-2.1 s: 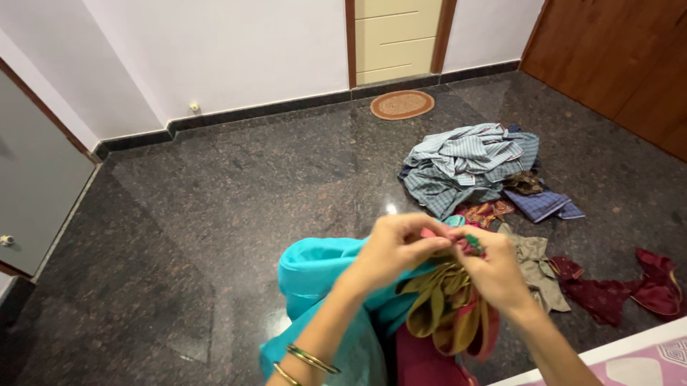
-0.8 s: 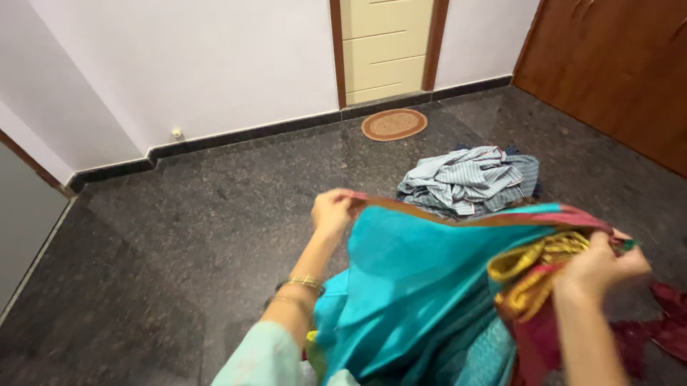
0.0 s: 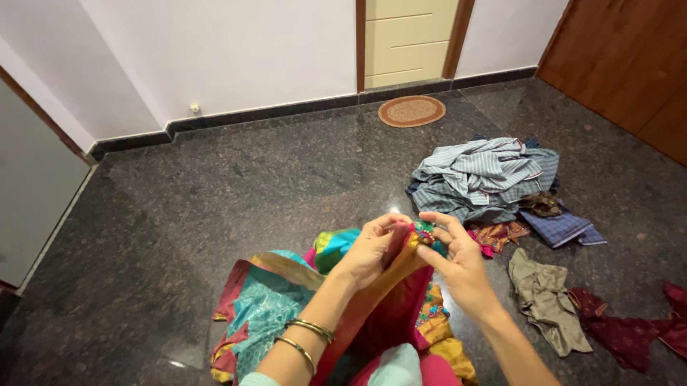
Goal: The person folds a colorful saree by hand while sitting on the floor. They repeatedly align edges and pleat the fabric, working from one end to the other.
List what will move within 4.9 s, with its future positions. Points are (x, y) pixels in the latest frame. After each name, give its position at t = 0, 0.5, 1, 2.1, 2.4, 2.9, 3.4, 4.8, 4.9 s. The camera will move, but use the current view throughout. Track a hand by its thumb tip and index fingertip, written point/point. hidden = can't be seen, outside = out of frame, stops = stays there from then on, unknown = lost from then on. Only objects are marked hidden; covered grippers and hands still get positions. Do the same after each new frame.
turquoise saree with red and gold border: (360, 311) (321, 321) (312, 333) (322, 350) (392, 321) (389, 324) (389, 330) (438, 351) (469, 365)
left hand: (405, 227)/(410, 223) (411, 261)/(414, 249) (424, 288)/(417, 264) (400, 319)/(399, 309) (377, 310)/(381, 295) (359, 352)/(368, 344) (368, 349)/(365, 343) (342, 280)/(349, 281) (361, 284)/(367, 287)
right hand: (421, 252)/(420, 219) (422, 270)/(434, 235) (435, 289)/(437, 269) (474, 254)/(479, 250) (522, 266)/(528, 266) (549, 242)/(559, 245) (556, 245)/(565, 252) (681, 313)/outside (682, 285)/outside

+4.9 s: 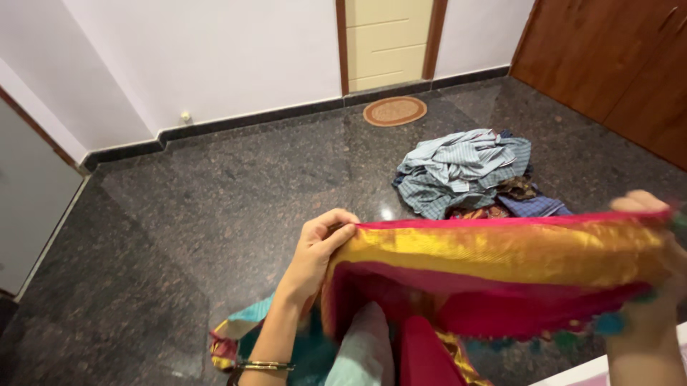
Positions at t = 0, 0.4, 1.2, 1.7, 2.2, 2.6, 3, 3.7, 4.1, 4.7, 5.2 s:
turquoise saree with red and gold border: (440, 284) (416, 285) (410, 265) (393, 276) (398, 272) (397, 273) (402, 280) (404, 280) (409, 278) (411, 276) (393, 276)
left hand: (349, 227)/(354, 230) (428, 232)/(429, 227) (403, 284)/(393, 274) (403, 304)/(400, 293) (388, 304)/(394, 284) (346, 284)/(346, 276) (371, 312)/(375, 302) (386, 309)/(389, 292) (354, 287)/(356, 283) (337, 268)/(330, 270) (303, 232)/(305, 222)
right hand: (599, 203)/(606, 204) (467, 241)/(456, 218) (521, 227)/(492, 202) (545, 232)/(519, 206) (545, 231)/(521, 207) (562, 223)/(538, 201) (566, 211)/(549, 193) (572, 221)/(556, 199) (581, 220)/(567, 202) (589, 227)/(567, 205) (553, 232)/(525, 205)

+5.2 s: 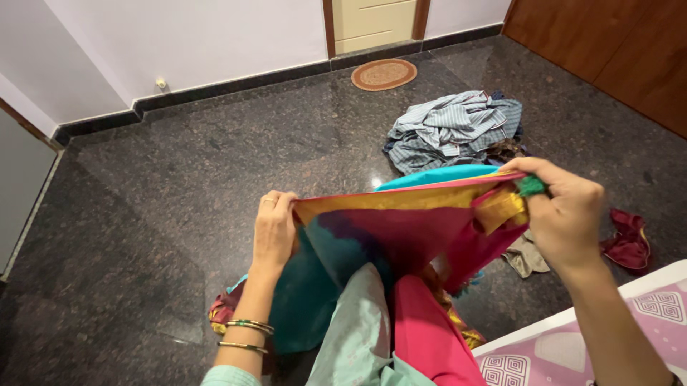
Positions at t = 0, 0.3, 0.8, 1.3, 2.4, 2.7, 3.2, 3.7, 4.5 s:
turquoise saree with red and gold border: (381, 241) (371, 240) (389, 244) (395, 239) (372, 238) (375, 240) (373, 238) (380, 240) (361, 245)
left hand: (290, 204)/(291, 193) (271, 194)/(274, 194) (412, 173)/(412, 172) (384, 203)/(379, 198) (333, 249)/(336, 237) (364, 249)/(349, 239) (347, 245)/(343, 242) (335, 248)/(333, 246) (272, 179)/(278, 178)
right hand: (536, 189)/(510, 163) (499, 207)/(481, 193) (412, 201)/(394, 171) (439, 172)/(411, 153) (473, 163)/(443, 143) (469, 163)/(440, 144) (478, 160)/(449, 142) (483, 162)/(455, 143) (460, 203)/(442, 202)

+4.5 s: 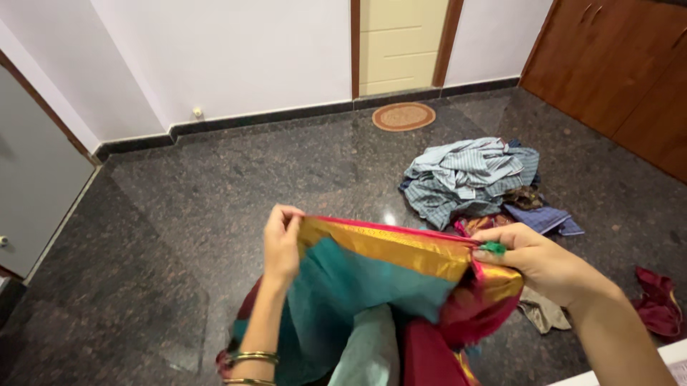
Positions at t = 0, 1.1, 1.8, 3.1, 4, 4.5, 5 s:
turquoise saree with red and gold border: (381, 284) (411, 289) (406, 294) (405, 292) (392, 223) (450, 274) (434, 288)
left hand: (300, 213)/(306, 213) (396, 275)/(389, 262) (384, 312)/(383, 304) (342, 298)/(340, 299) (314, 92)/(323, 80) (468, 213)/(470, 212) (444, 234)/(440, 223)
right hand: (481, 251)/(463, 249) (479, 235)/(451, 215) (490, 235)/(464, 217) (497, 230)/(479, 218) (537, 200)/(524, 177) (486, 226)/(474, 203) (482, 228)/(464, 214)

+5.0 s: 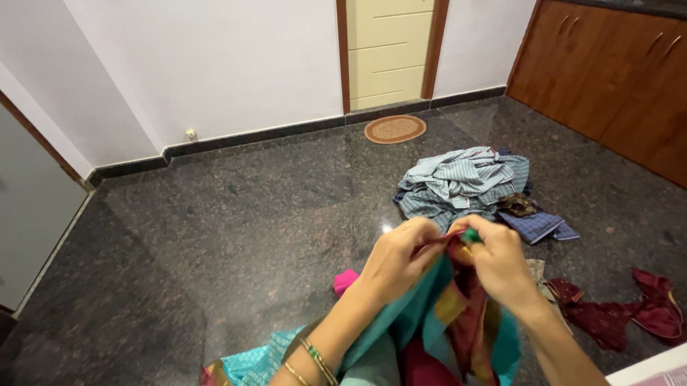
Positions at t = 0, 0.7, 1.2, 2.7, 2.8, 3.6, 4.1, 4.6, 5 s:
turquoise saree with red and gold border: (429, 306) (410, 301) (405, 310) (395, 197) (431, 190) (420, 296) (403, 316) (403, 321) (397, 326)
left hand: (437, 251)/(432, 240) (366, 290)/(372, 281) (372, 312)/(366, 307) (300, 59)/(328, 22) (326, 68)/(350, 43) (446, 219)/(450, 213) (395, 282)/(392, 267) (387, 304)/(377, 287) (368, 295)/(367, 291)
right hand: (475, 242)/(457, 228) (487, 235)/(465, 222) (493, 233)/(472, 220) (594, 110)/(566, 80) (649, 102)/(633, 73) (445, 227)/(431, 219) (474, 224)/(463, 220) (482, 232)/(473, 229) (486, 239)/(476, 236)

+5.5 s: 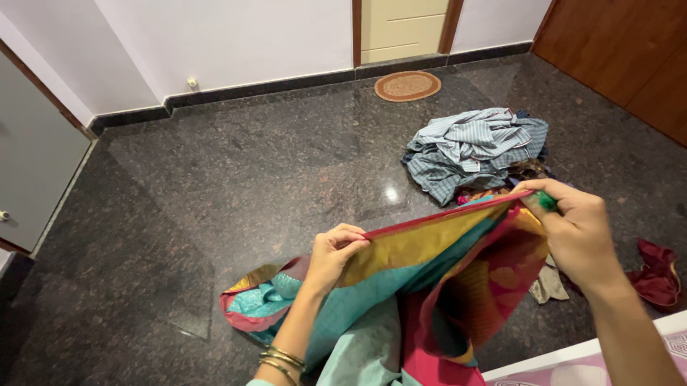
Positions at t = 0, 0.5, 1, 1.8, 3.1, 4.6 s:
turquoise saree with red and gold border: (408, 273) (400, 264) (386, 249) (477, 140) (417, 279) (417, 294)
left hand: (364, 245)/(366, 243) (342, 226)/(337, 232) (303, 184)/(302, 182) (403, 19)/(408, 21) (403, 274)/(398, 252) (375, 303)/(374, 288)
right hand: (523, 197)/(513, 191) (522, 206)/(514, 197) (474, 217)/(459, 204) outside (495, 221)/(488, 214) (527, 262)/(519, 253)

